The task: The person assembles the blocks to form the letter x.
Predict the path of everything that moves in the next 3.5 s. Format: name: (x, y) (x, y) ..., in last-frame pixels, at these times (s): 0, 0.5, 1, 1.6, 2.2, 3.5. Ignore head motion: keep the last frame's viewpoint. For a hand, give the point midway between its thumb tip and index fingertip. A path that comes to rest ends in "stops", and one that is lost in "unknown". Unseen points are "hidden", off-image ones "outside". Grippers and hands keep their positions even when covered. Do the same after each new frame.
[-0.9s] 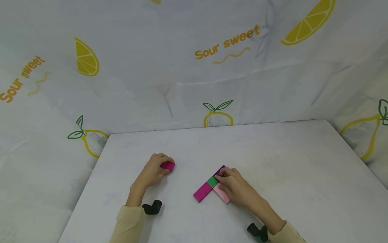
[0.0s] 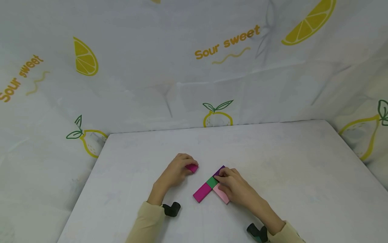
magenta rectangular block: (192, 168) (200, 172) (204, 175) (205, 177) hidden (204, 175)
left hand: (199, 170) (207, 174) (211, 178) (212, 179) unknown

